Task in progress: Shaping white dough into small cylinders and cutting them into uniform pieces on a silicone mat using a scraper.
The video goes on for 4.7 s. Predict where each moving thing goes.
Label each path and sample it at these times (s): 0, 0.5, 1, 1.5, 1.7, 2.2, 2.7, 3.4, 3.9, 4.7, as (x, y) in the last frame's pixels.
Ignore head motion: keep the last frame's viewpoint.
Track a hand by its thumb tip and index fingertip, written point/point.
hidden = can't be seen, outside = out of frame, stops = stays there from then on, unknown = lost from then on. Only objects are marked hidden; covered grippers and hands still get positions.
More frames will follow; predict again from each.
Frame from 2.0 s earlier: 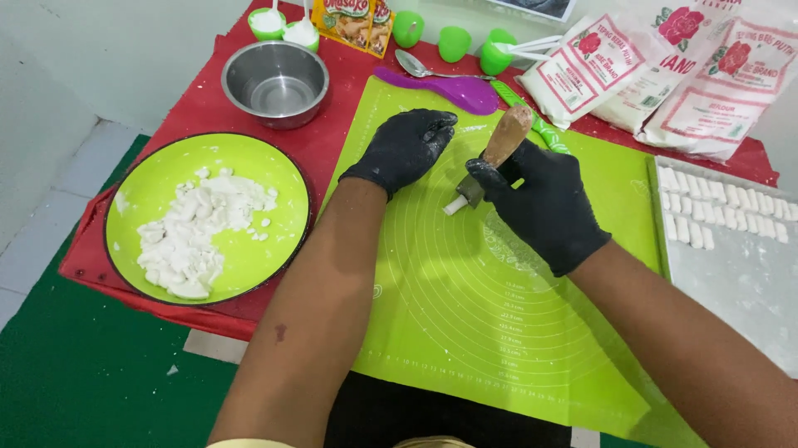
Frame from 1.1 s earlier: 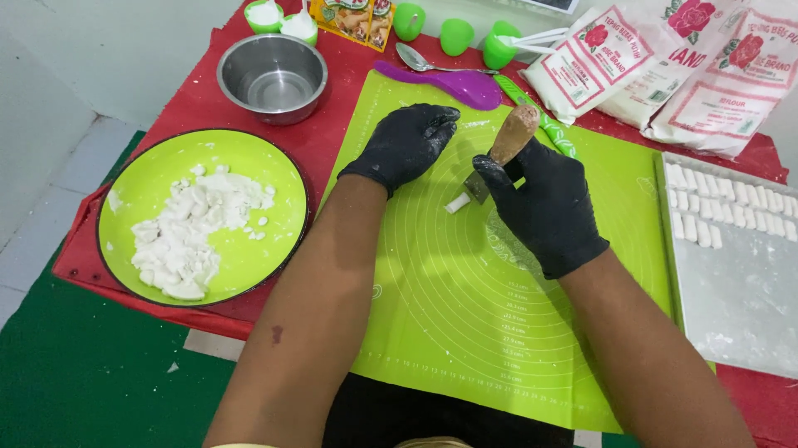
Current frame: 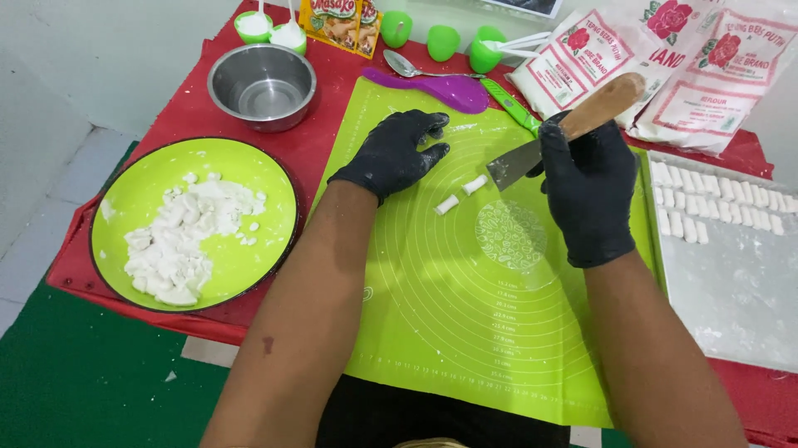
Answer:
wooden-handled metal scraper: (559, 132) (553, 140) (520, 154) (520, 153) (520, 152) (555, 139) (522, 149) (508, 147) stops
left hand: (445, 145)/(445, 120) (457, 165)/(454, 124) (466, 170)/(459, 125) (468, 177)/(460, 134) (469, 176)/(459, 134) (449, 162)/(453, 137) (446, 203)/(454, 147) (441, 217)/(449, 147) stops
right hand: (548, 130)/(553, 127) (530, 139)/(548, 138) (498, 149)/(519, 152) (496, 151)/(519, 152) (497, 150)/(521, 151) (535, 137)/(539, 139) (517, 152)/(515, 151) (506, 136)/(503, 148) (503, 138)/(504, 151) (509, 137)/(509, 151)

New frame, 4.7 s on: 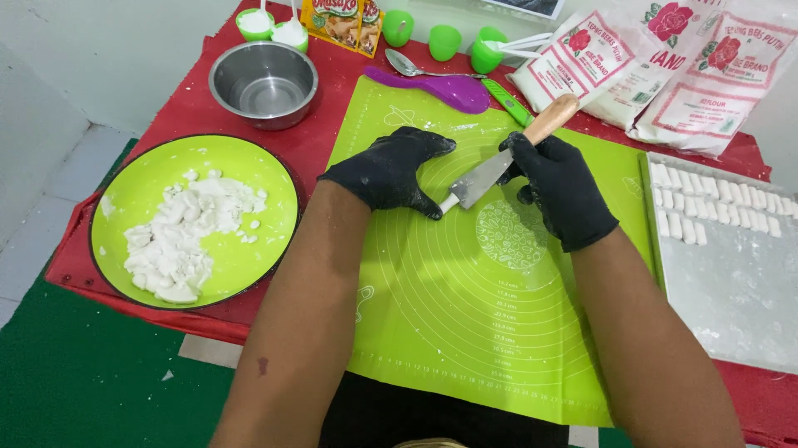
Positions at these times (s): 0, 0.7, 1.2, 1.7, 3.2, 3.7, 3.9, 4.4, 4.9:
wooden-handled metal scraper: (514, 149) (513, 152) (510, 157) (508, 165) (506, 166) (505, 167) (505, 168) (503, 169) (543, 136)
small white dough cylinder: (449, 203) (449, 203) (449, 203) (450, 202) (448, 199) (451, 198) (452, 198) (449, 199) (480, 152)
left hand: (442, 220)/(452, 148) (443, 221)/(451, 149) (443, 221)/(450, 146) (443, 218)/(448, 145) (442, 214)/(449, 137) (449, 215)/(456, 138) (446, 213)/(454, 132) (446, 216)/(454, 136) (463, 106)/(468, 75)
right hand: (511, 138)/(511, 152) (507, 141)/(509, 153) (497, 147)/(504, 162) (501, 154)/(507, 168) (499, 152)/(504, 168) (503, 155)/(505, 168) (503, 155)/(505, 169) (500, 154)/(503, 168) (556, 121)/(549, 135)

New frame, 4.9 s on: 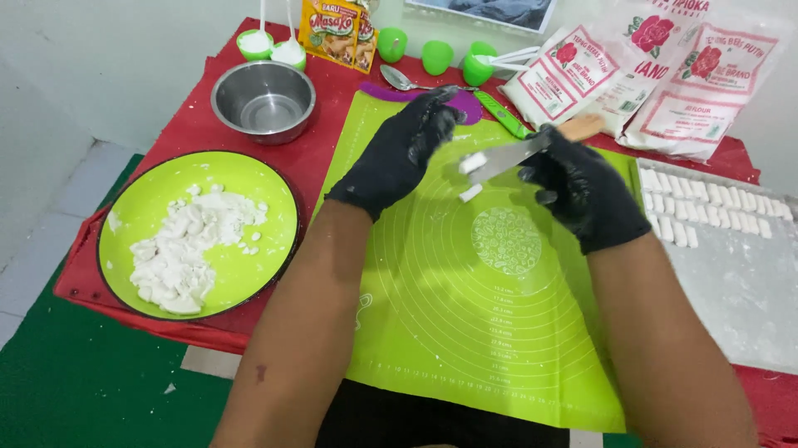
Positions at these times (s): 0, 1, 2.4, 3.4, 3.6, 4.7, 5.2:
wooden-handled metal scraper: (534, 146) (581, 214) outside (793, 260) (792, 259) outside outside
small white dough cylinder: (473, 162) (532, 158) outside (788, 228) (787, 228) (797, 230) outside
left hand: (454, 119)/(458, 90) (544, 186)/(543, 223) (543, 203)/(559, 208) stops
right hand: (545, 130)/(539, 145) (611, 245)/(615, 217) outside (793, 258)/(789, 232) (795, 257)/(788, 231) (794, 270)/(780, 241) (794, 291)/(780, 250)

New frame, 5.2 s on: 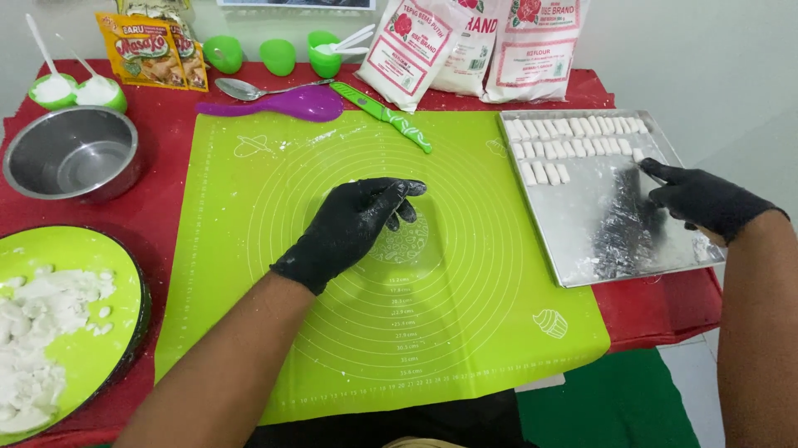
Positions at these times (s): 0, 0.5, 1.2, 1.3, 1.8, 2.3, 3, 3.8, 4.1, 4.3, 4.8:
wooden-handled metal scraper: (671, 193) (679, 162) (671, 154) (670, 152) (671, 149) (555, 178) (411, 115) (404, 134) stops
left hand: (402, 188)/(420, 189) (402, 189)/(421, 188) (402, 190)/(420, 190) (401, 190)/(420, 189) (398, 188)/(417, 186) (315, 135)/(328, 115) (326, 183)/(319, 151) (338, 206)/(321, 153) stops
right hand: (654, 199)/(637, 165) (647, 170)/(665, 156) (644, 159)/(657, 140) (646, 159)/(652, 142) (649, 154)/(652, 140) (566, 208)/(550, 185) (409, 118)/(417, 104) (420, 98)/(419, 110) (413, 103)/(413, 114) (417, 95)/(416, 105) (412, 101)/(415, 110)

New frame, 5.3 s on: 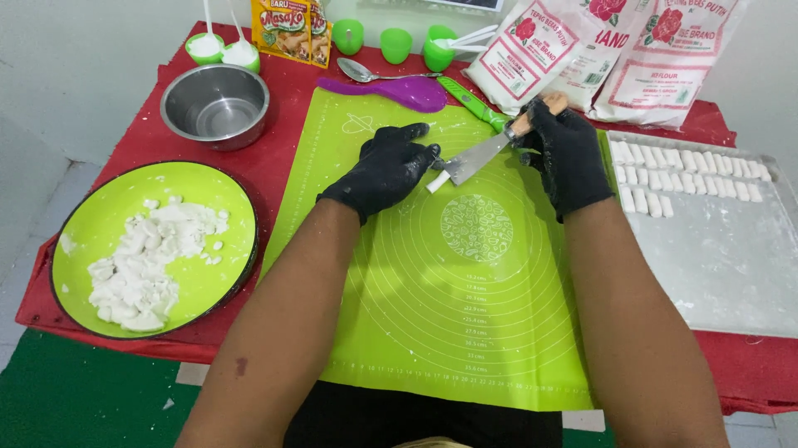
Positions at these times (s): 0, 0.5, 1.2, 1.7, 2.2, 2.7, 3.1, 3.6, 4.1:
wooden-handled metal scraper: (507, 137) (513, 135) (506, 137) (512, 130) (496, 144) stops
left hand: (440, 150)/(437, 158) (436, 158)/(433, 152) (443, 165)/(438, 133) (437, 163)/(438, 154) (439, 168)/(438, 162) (427, 197)/(436, 164) (435, 191)/(433, 154) stops
right hand: (529, 101)/(526, 107) (539, 97)/(532, 104) (529, 97)/(525, 105) (537, 95)/(531, 102) (512, 108)/(511, 119) (506, 108)/(503, 120) stops

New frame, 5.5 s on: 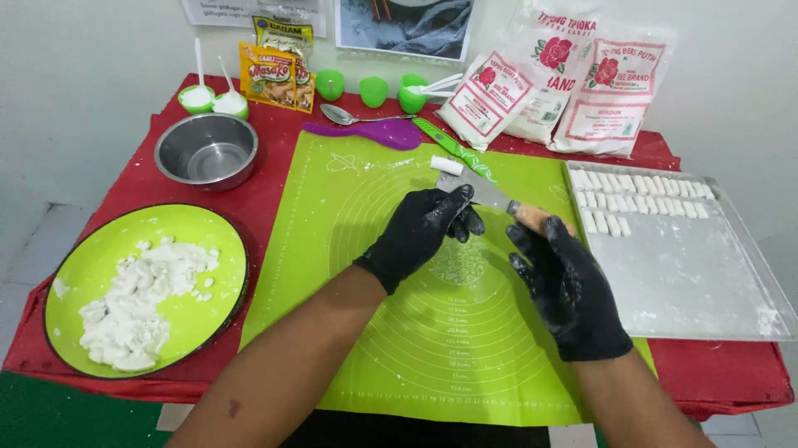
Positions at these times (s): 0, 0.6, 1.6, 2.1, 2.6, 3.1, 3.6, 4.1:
wooden-handled metal scraper: (509, 207) (534, 251) (744, 239) (734, 233) (733, 237) (739, 249) (749, 229) (739, 222)
small white dough cylinder: (446, 165) (501, 207) (727, 210) (714, 206) (712, 208) (714, 210) (702, 211) (700, 210)
left hand: (473, 187)/(475, 227) (506, 245)/(504, 264) (482, 229)/(495, 217) (482, 227)/(493, 214) (482, 226)/(494, 215) (481, 227)/(492, 214) stops
right hand: (549, 220)/(537, 209) (517, 259)/(528, 232) (742, 244)/(736, 226) (731, 231)/(719, 211) (730, 239)/(715, 216) (730, 250)/(716, 222) (722, 231)/(733, 218) (724, 224)/(728, 210)

